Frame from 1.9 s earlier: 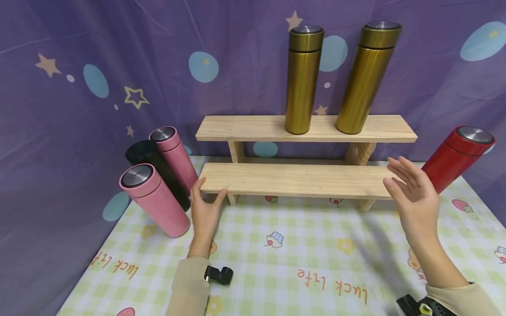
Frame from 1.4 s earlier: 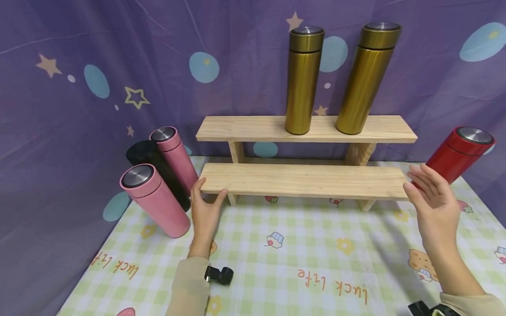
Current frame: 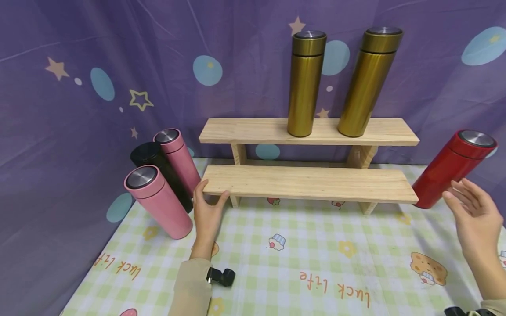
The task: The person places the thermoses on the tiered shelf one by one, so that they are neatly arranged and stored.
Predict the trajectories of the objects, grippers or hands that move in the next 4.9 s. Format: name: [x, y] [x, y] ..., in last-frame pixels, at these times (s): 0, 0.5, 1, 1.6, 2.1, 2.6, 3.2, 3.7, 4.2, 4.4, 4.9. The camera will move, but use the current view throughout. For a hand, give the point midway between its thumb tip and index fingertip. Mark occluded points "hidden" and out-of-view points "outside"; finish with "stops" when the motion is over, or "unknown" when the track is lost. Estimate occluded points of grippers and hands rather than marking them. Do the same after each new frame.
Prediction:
red thermos: [452, 168] [452, 168] [452, 168] [452, 168] [452, 168] [452, 168] [452, 167] [455, 168] [465, 167] [466, 165] [472, 159]
right hand: [448, 187] [453, 187] [456, 188] [453, 181] [446, 175] [443, 171] [442, 171] [447, 172] [457, 170] [460, 169] [466, 165]

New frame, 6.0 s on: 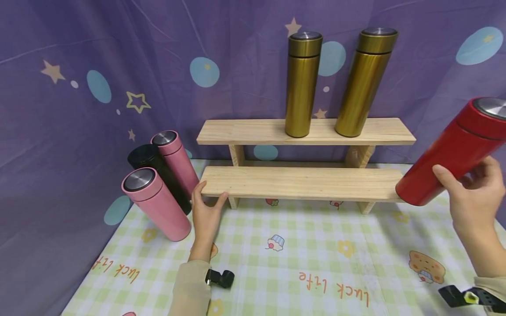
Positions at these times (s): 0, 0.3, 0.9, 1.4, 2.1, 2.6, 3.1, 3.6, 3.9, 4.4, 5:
red thermos: [454, 151] [445, 150] [420, 149] [396, 146] [367, 143] [347, 143] [322, 143] [302, 143] [290, 141] [274, 132] [260, 118]
right hand: [445, 158] [435, 158] [408, 156] [385, 154] [356, 149] [337, 149] [313, 149] [295, 149] [283, 144] [269, 136] [255, 122]

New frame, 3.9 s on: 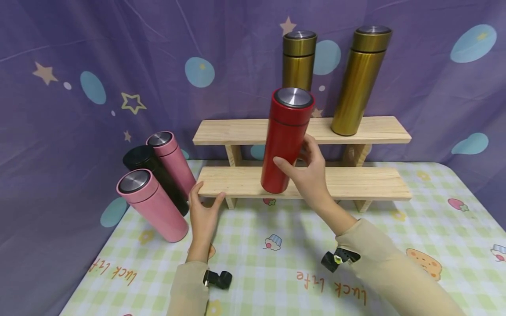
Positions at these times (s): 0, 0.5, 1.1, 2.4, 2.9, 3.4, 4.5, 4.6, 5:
red thermos: [285, 140] [270, 132] [255, 118] [242, 88] stops
right hand: [278, 144] [264, 136] [251, 122] [238, 92] stops

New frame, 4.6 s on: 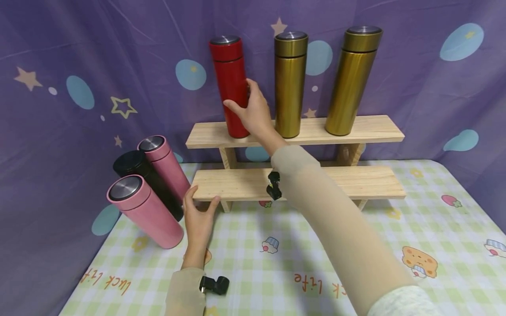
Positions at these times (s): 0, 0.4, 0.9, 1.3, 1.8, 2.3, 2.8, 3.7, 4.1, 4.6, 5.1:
right hand: [230, 90] [230, 90] [231, 91] [239, 99] [255, 109] [270, 127] [285, 148] [330, 169] [354, 172] [381, 170] [394, 173]

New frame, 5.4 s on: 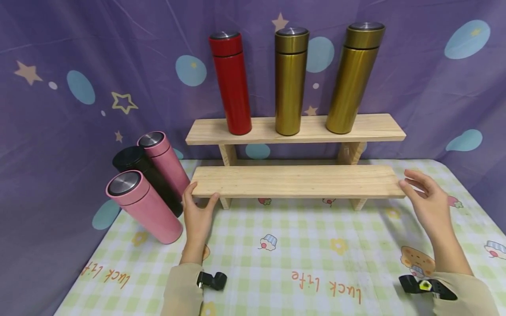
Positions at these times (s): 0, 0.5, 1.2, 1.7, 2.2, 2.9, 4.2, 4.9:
right hand: [397, 175] [391, 180] [386, 181] stops

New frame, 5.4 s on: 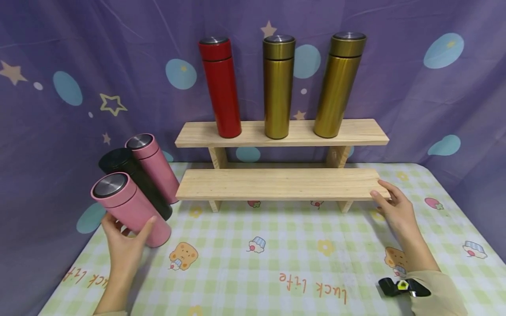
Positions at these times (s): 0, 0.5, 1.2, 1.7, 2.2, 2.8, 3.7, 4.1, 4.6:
pink thermos: [132, 210] [137, 211] [146, 208] [167, 200] [195, 192] [216, 184] [254, 177] [266, 175] [277, 174]
left hand: [129, 210] [132, 212] [144, 210] [166, 204] [191, 195] [212, 187] [250, 179] [260, 177] [271, 177]

